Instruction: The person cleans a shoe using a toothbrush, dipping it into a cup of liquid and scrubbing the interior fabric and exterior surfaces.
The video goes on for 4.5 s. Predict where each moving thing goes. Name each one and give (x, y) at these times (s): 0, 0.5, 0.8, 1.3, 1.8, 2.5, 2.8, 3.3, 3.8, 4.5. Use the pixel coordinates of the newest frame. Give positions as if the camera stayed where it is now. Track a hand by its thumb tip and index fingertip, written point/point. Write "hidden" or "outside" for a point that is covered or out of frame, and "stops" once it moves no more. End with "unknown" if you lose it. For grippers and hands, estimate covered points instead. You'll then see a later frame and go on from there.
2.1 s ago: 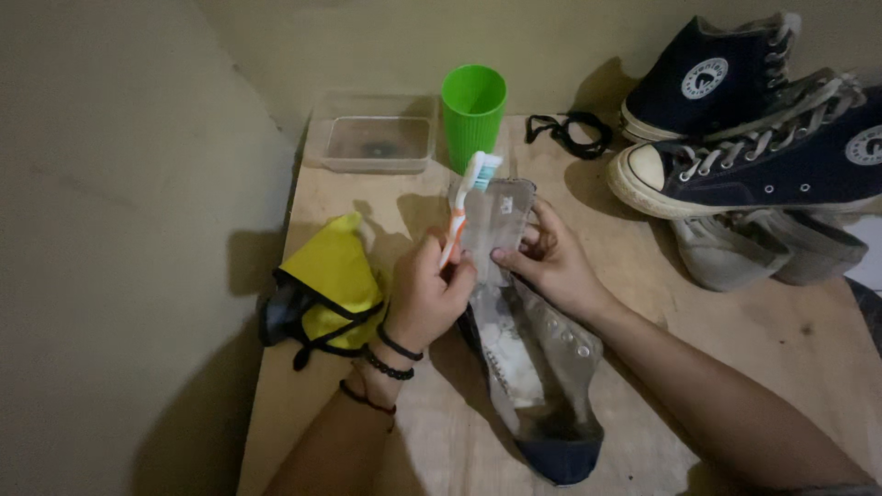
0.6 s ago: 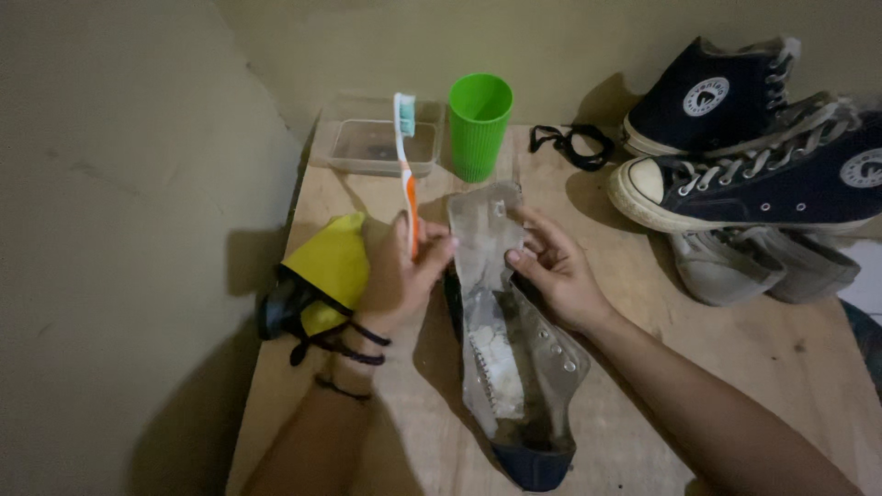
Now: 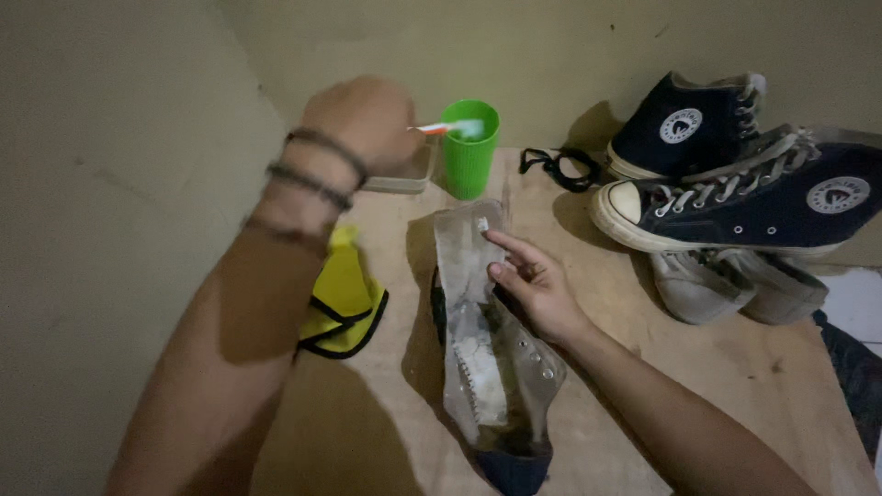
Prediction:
white and orange toothbrush: (425, 130) (482, 121) (477, 126) (459, 130) (373, 139) (408, 264) (398, 257) stops
left hand: (417, 135)/(396, 149) (488, 92)/(475, 99) (478, 93)/(470, 104) (458, 97)/(452, 109) (321, 137)/(326, 144) (372, 279)/(378, 268) (373, 273)/(369, 284) (367, 273)/(354, 279) (367, 282)/(368, 269) (359, 277)/(360, 270)
right hand: (493, 268)/(488, 235) (491, 270)/(487, 238) (490, 272)/(489, 231) (485, 275)/(488, 227) (472, 235)/(483, 205) (485, 222)/(468, 231) (489, 210)/(459, 222) (494, 208)/(457, 217) stops

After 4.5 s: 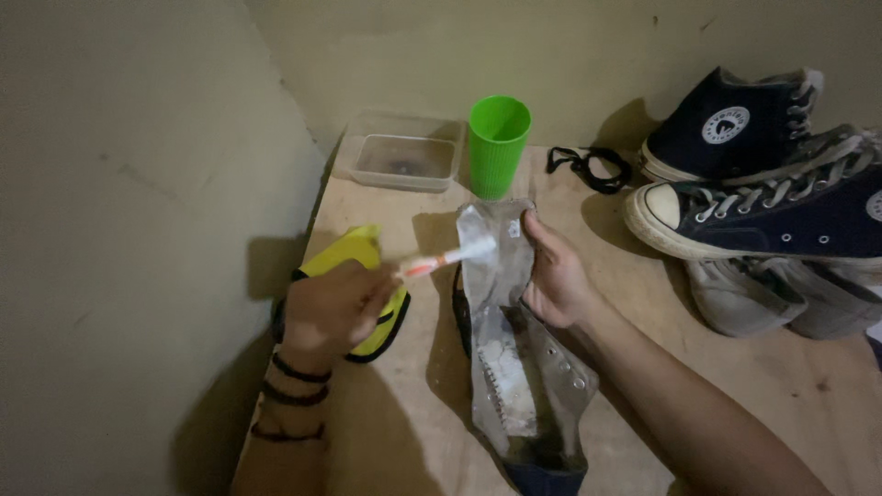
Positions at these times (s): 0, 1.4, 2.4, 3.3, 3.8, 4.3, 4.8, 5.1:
white and orange toothbrush: (425, 266) (454, 264) (474, 261) (453, 239) (473, 251) (449, 250) (413, 238) (383, 233)
left hand: (383, 280)/(385, 273) (409, 274)/(404, 268) (414, 260)/(403, 251) (423, 262)/(415, 265) (421, 271)/(421, 285) (416, 272)/(407, 279) (381, 261)/(378, 283) (372, 252)/(365, 261)
right hand: (527, 210)/(483, 219) (531, 204)/(479, 213) (514, 256)/(486, 210) (516, 257)/(492, 207) (511, 254)/(486, 196) (514, 255)/(489, 202) (515, 252)/(493, 204) (520, 252)/(494, 194)

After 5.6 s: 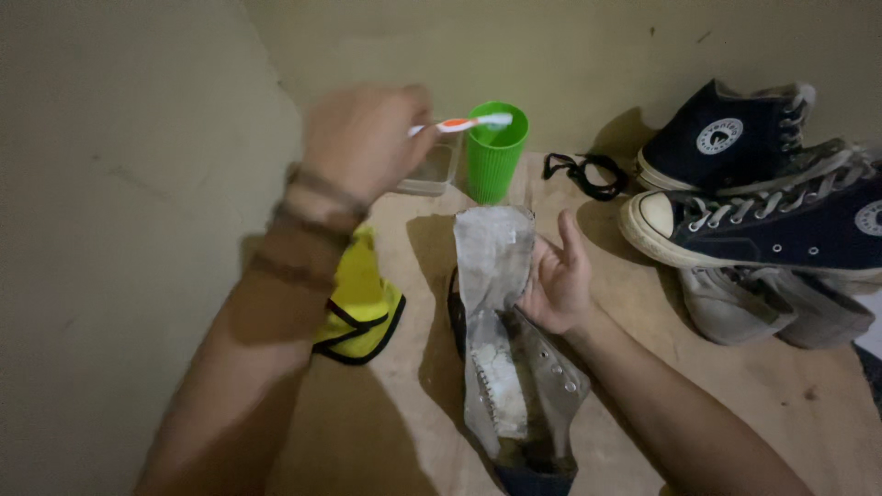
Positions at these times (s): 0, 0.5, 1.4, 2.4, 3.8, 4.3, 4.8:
white and orange toothbrush: (444, 127) (475, 139) (498, 123) (475, 113) (460, 163) (422, 279) (420, 273)
left hand: (427, 130)/(413, 129) (475, 114)/(481, 112) (522, 102)/(499, 108) (505, 100)/(475, 124) (432, 200)/(419, 196) (397, 285)/(382, 293) (401, 288)/(386, 307)
right hand: (564, 222)/(490, 227) (556, 200)/(462, 215) (571, 182)/(449, 195) (565, 181)/(441, 205) (565, 188)/(447, 203) (564, 182)/(446, 206) (561, 182)/(445, 211)

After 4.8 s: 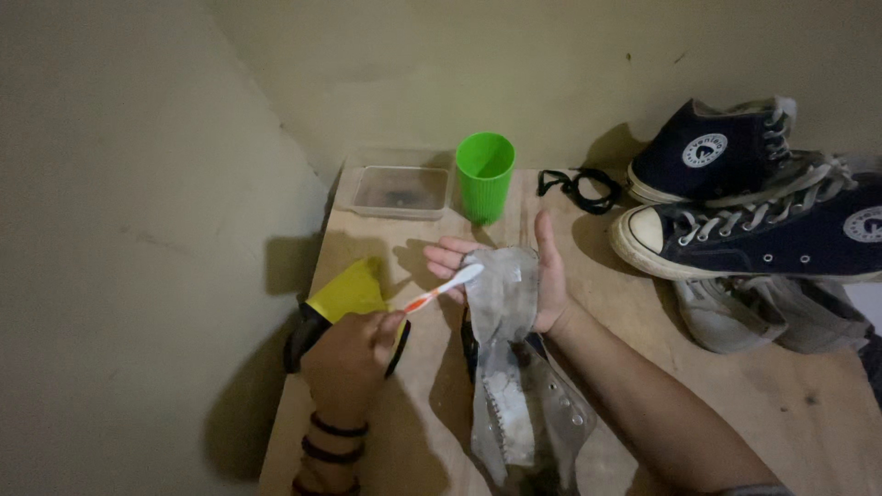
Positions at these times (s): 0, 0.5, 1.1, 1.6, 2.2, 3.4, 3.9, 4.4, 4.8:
white and orange toothbrush: (420, 302) (414, 304) (458, 311) (475, 319) (477, 325) (474, 309) (460, 309) (433, 305) (455, 317)
left hand: (403, 318)/(392, 335) (402, 326)/(397, 323) (439, 324)/(420, 329) (445, 328)/(434, 320) (457, 331)/(440, 329) (454, 325)/(436, 320) (447, 331)/(431, 327) (424, 323)/(412, 318) (433, 329)/(411, 329)
right hand: (545, 211)/(438, 244) (545, 213)/(438, 243) (543, 209)/(433, 238) (550, 204)/(432, 232) (550, 204)/(436, 227) (556, 200)/(441, 218) (559, 197)/(447, 215) (565, 195)/(451, 210) (568, 194)/(452, 210)

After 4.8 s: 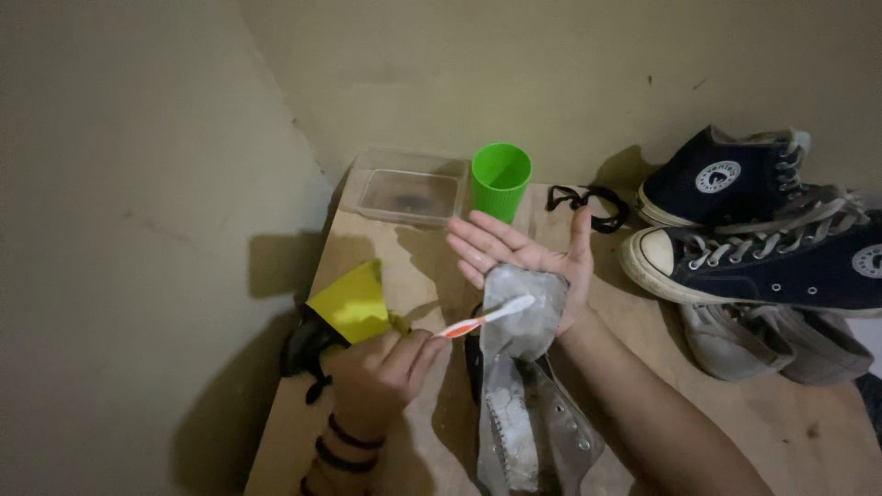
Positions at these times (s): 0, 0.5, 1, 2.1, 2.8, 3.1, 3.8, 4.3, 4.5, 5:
white and orange toothbrush: (463, 328) (450, 307) (449, 300) (515, 326) (492, 327) (481, 316) (463, 326) (472, 328) (468, 325) (468, 317)
left hand: (440, 339)/(417, 337) (429, 327)/(417, 328) (432, 332)/(417, 317) (491, 341)/(475, 343) (477, 353)/(459, 349) (464, 331)/(444, 339) (442, 337)/(432, 340) (453, 338)/(436, 339) (448, 335)/(430, 336) (455, 335)/(440, 325)
right hand: (588, 211)/(470, 219) (585, 211)/(468, 217) (586, 211)/(466, 217) (590, 212)/(470, 211) (591, 210)/(474, 209) (581, 208)/(473, 207) (518, 224)/(497, 250) (554, 237)/(469, 267) (563, 234)/(453, 263) (568, 236)/(460, 259)

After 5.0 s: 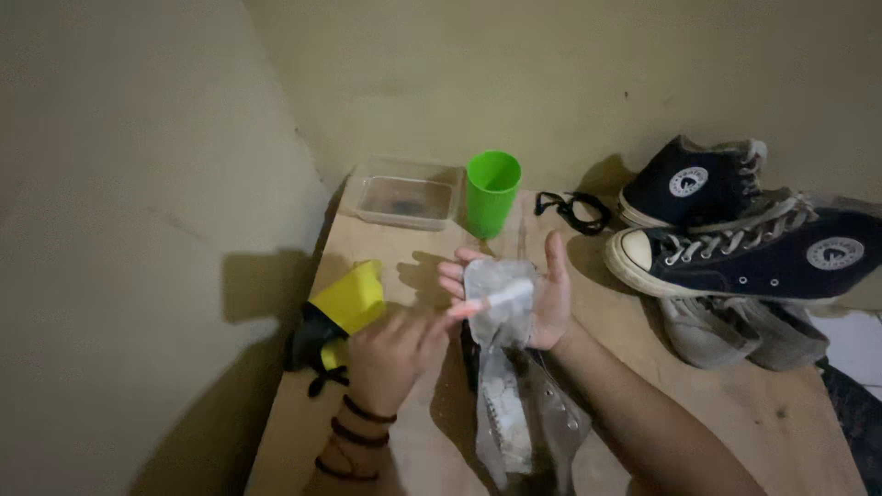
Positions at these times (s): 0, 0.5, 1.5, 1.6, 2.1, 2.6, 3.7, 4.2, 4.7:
white and orange toothbrush: (466, 309) (470, 319) (477, 308) (478, 298) (468, 322) (440, 310) (445, 318) (438, 327) (439, 319)
left hand: (453, 325)/(439, 316) (454, 330)/(438, 310) (462, 314)/(444, 311) (457, 311)/(441, 308) (449, 330)/(433, 325) (430, 326)/(416, 321) (417, 323)/(426, 308) (410, 334)/(427, 327) (409, 320)/(403, 301)
right hand: (557, 232)/(458, 254) (543, 235)/(457, 253) (525, 254)/(460, 241) (527, 253)/(460, 239) (534, 252)/(468, 235) stops

